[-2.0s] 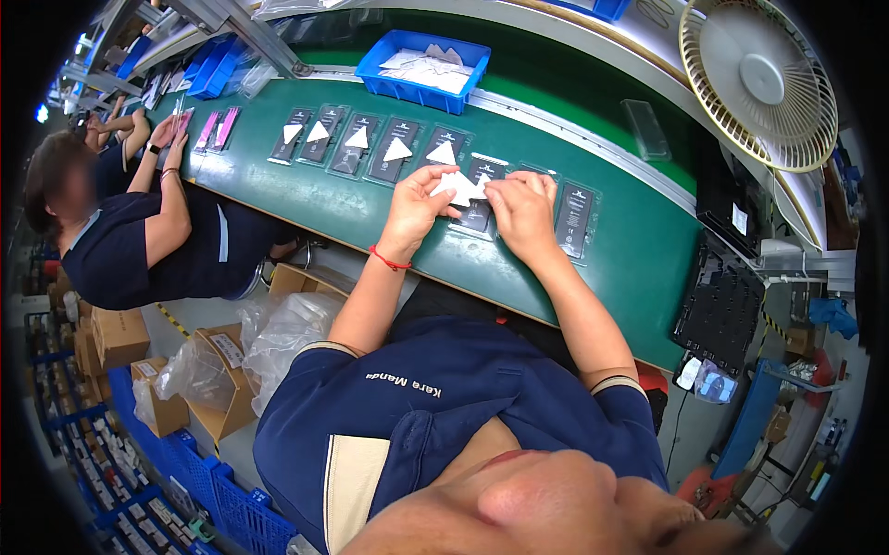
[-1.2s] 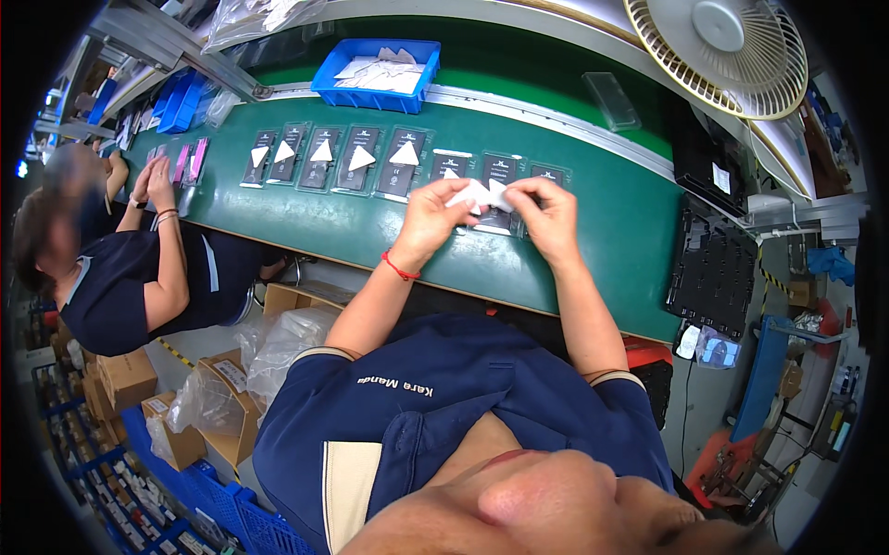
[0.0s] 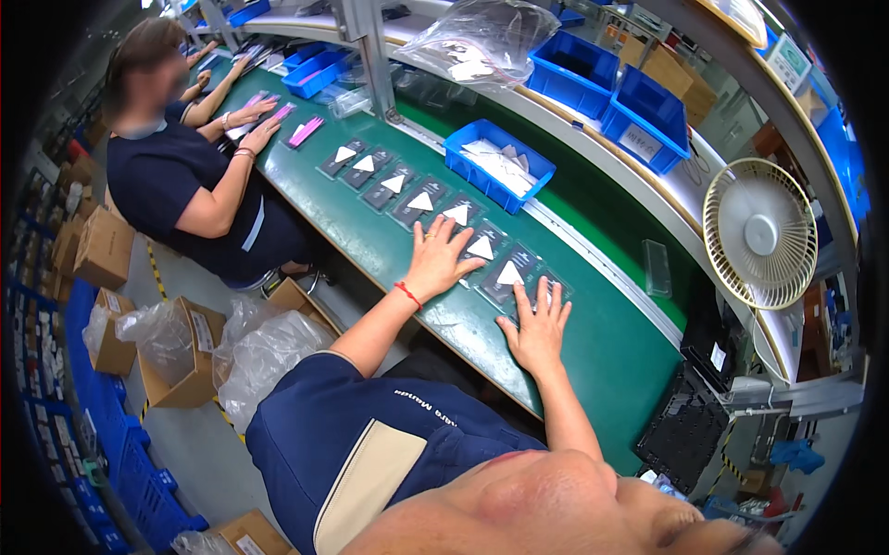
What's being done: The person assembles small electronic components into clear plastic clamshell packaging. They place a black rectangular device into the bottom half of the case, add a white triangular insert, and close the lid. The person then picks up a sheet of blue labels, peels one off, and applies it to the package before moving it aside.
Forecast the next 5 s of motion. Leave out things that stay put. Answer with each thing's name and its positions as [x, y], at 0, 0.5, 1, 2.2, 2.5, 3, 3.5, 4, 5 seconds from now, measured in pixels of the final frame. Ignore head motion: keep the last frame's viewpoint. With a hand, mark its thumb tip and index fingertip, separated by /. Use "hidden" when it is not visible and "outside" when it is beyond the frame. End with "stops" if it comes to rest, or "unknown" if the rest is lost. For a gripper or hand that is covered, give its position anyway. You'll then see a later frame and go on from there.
white triangular insert: [481, 248] [431, 214] stops
white triangular insert: [510, 275] [462, 236] stops
white triangular insert: [535, 289] [498, 261] stops
black battery in clear tray: [478, 253] [425, 218] stops
black battery in clear tray: [508, 276] [461, 237] stops
black battery in clear tray: [547, 296] [497, 256] [497, 264] stops
black plastic compartment tray: [683, 423] [683, 423] [697, 435] [582, 546] [572, 537] [572, 533] hidden hidden hidden
clear plastic clamshell tray: [657, 268] [657, 268] [657, 268] [657, 268] [657, 268] [657, 268] [657, 268] [657, 269] [595, 296]
left hand: [481, 263]/[468, 230] [521, 267]/[524, 248] [576, 336]/[579, 328] [575, 311]/[574, 307] [571, 307]/[570, 302] [572, 318]/[570, 314] [582, 352]/[577, 350] [581, 349]/[579, 348] [590, 305]/[586, 308]
right hand: [500, 320]/[519, 285] [528, 287]/[558, 263] [675, 399]/[677, 395] [555, 527]/[567, 524] [533, 520]/[544, 517] [523, 525]/[540, 523] [643, 326]/[663, 314] [651, 284]/[673, 270] [589, 319]/[594, 326]

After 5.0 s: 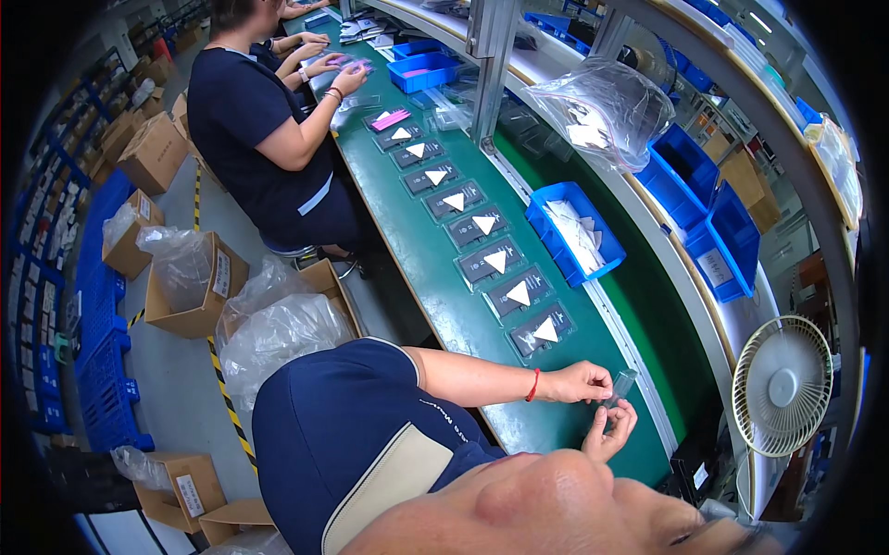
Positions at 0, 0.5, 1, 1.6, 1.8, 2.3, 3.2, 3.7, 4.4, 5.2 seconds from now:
clear plastic clamshell tray: [618, 390] [604, 401] [599, 415] [597, 412] [593, 414] [593, 416] [575, 400] [586, 395] stops
clear plastic clamshell tray: hidden hidden hidden [614, 420] [616, 426] [609, 402] [601, 436] [611, 434] stops
left hand: [609, 396]/[605, 398] [607, 393]/[603, 395] [604, 407]/[600, 408] [606, 401]/[599, 403] [604, 403]/[597, 405] [606, 405]/[599, 407] [589, 386]/[582, 388] [582, 385]/[583, 371] [490, 410]/[493, 403] [299, 337]/[291, 308]
right hand: [603, 409]/[605, 416] [607, 409]/[601, 417] [602, 409]/[605, 416] [620, 415]/[616, 422] [626, 418]/[625, 426] [600, 407]/[623, 392] [606, 412]/[633, 410] [640, 455]/[653, 460] [523, 397]/[527, 395] [473, 389]/[483, 375]

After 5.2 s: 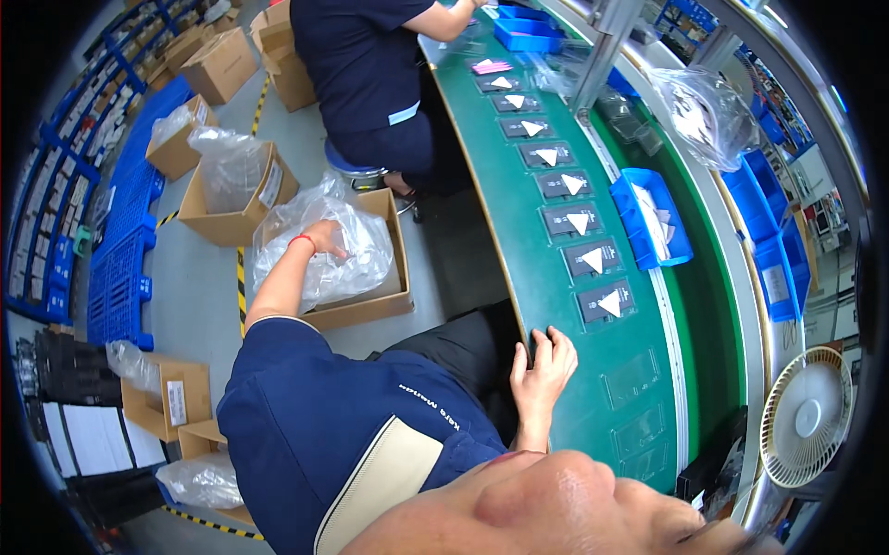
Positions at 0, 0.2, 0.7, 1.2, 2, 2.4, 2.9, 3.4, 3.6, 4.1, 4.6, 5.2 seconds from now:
clear plastic clamshell tray: [629, 379] [629, 379] [629, 379] [629, 379] [629, 379] [629, 379] [629, 379] [629, 379] [629, 379] [629, 379] [629, 379] [609, 385]
thick stack of clear trays: hidden hidden hidden hidden hidden hidden [328, 257] [385, 184] [589, 253] [698, 333] [691, 320] [691, 320]
thin stack of clear trays: hidden hidden hidden hidden hidden hidden hidden hidden hidden [680, 358] [658, 370] [676, 367]
left hand: [340, 260]/[339, 230] [336, 231]/[329, 219] [342, 234]/[336, 237] [343, 225]/[333, 222] [351, 253]/[342, 239] [341, 256]/[331, 242] [336, 253]/[330, 233] [366, 178]/[368, 136] [564, 258]/[585, 213] [661, 351]/[684, 356] [626, 370]/[658, 353] [608, 384]/[629, 377]

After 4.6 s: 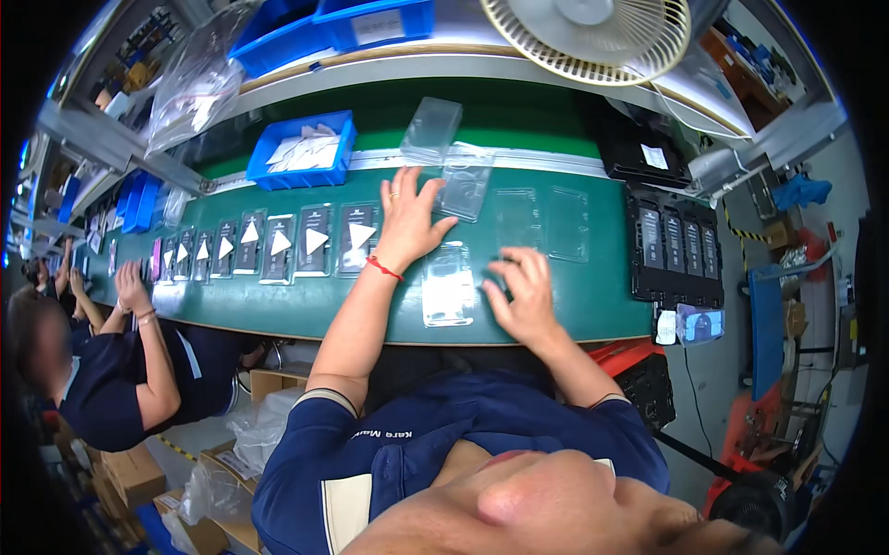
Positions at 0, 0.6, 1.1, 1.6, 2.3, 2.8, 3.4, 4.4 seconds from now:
clear plastic clamshell tray: [447, 284] [454, 250] [452, 235] [490, 239] stops
clear plastic clamshell tray: [518, 222] [518, 222] [518, 222] [518, 222] [518, 222] [530, 229] [544, 237] [539, 242]
clear plastic clamshell tray: [567, 225] [567, 225] [567, 225] [567, 225] [567, 225] [567, 225] [586, 236] [581, 236]
thin stack of clear trays: [464, 182] [478, 149] [498, 133] stops
clear plastic clamshell tray: hidden hidden hidden [443, 172] [439, 186] [439, 208] [438, 226] [438, 226]
left hand: [450, 221]/[442, 181] [458, 245]/[460, 219] [451, 223]/[447, 203] [444, 184]/[446, 178] [429, 181]/[434, 186] [395, 177]/[401, 180] [402, 209]/[399, 215] [420, 205]/[416, 200]
right hand: [490, 286]/[497, 268] [492, 173]/[490, 158] [509, 149]/[514, 145] [459, 187]/[465, 185] [463, 185]/[463, 187] [446, 221]/[449, 173] [548, 223]/[578, 196] [713, 223]/[721, 230]

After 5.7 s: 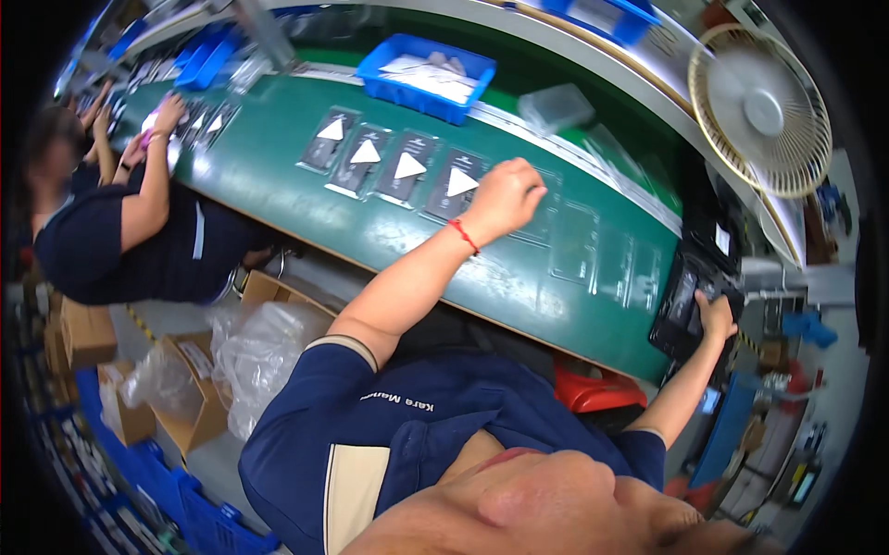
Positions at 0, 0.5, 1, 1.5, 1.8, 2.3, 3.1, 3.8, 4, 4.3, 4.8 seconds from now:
black rectangular battery: [706, 297] [703, 292] [693, 286] [690, 283] [684, 282] [706, 278] [564, 206] [529, 207] stops
black rectangular battery: hidden hidden hidden hidden hidden hidden [490, 254] [521, 251] [559, 247] [566, 239] [569, 244]
black rectangular battery: [689, 298] hidden hidden hidden hidden hidden hidden [496, 250] [521, 256] [525, 259] [609, 258]
black rectangular battery: [681, 296] [681, 296] [681, 296] hidden hidden hidden hidden hidden hidden hidden [536, 258]
right hand: [697, 295]/[717, 302] [696, 290]/[723, 290] [686, 281]/[702, 293] [679, 276]/[700, 290] [669, 276]/[700, 280] [695, 272]/[716, 274] [570, 188]/[575, 166] [529, 258]/[532, 212] [571, 244]/[573, 203] [575, 240]/[587, 214] [610, 249]/[624, 217]

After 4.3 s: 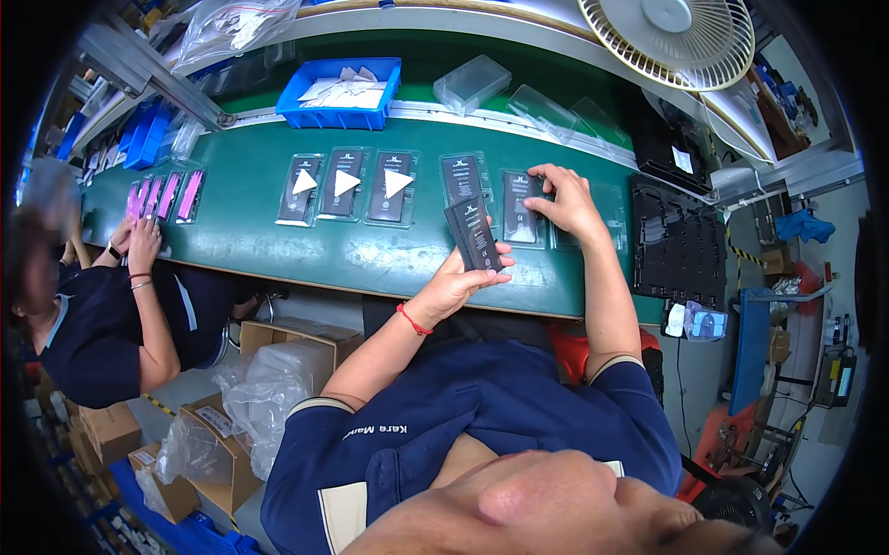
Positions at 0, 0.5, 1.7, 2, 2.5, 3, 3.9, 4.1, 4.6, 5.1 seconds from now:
clear plastic clamshell tray: [522, 211] [522, 211] [514, 213] [503, 211] [482, 208] [440, 222] stops
clear plastic clamshell tray: [610, 216] hidden [598, 222] [580, 214] [564, 205] [546, 212] [536, 210] stops
clear plastic clamshell tray: [464, 187] [464, 187] [469, 186] [456, 186] [434, 186] [401, 183] [390, 188] stops
black rectangular battery: [464, 185] [464, 185] [467, 183] [455, 183] [434, 183] [401, 180] [390, 185] stops
black rectangular battery: [521, 208] [520, 211] [513, 211] [502, 210] [482, 207] [440, 220] stops
black rectangular battery: [475, 237] [561, 213] [492, 214] stops
black rectangular battery: hidden [496, 235] [593, 220] [577, 212] [563, 203] [546, 211] [535, 208] stops
bunch of white triangular inserts: hidden hidden hidden hidden hidden hidden [319, 82] [312, 86] [382, 193] [364, 220]
left hand: [493, 264]/[492, 225] [518, 264]/[509, 222] [508, 231]/[503, 194] unknown
right hand: [528, 206]/[534, 177] [563, 204]/[568, 168] [598, 222]/[601, 199] [576, 219]/[579, 194] [562, 209]/[576, 181] [512, 250]/[541, 185] [500, 264]/[507, 213] [502, 266]/[510, 212] [399, 178]/[397, 169] [396, 179]/[395, 175]

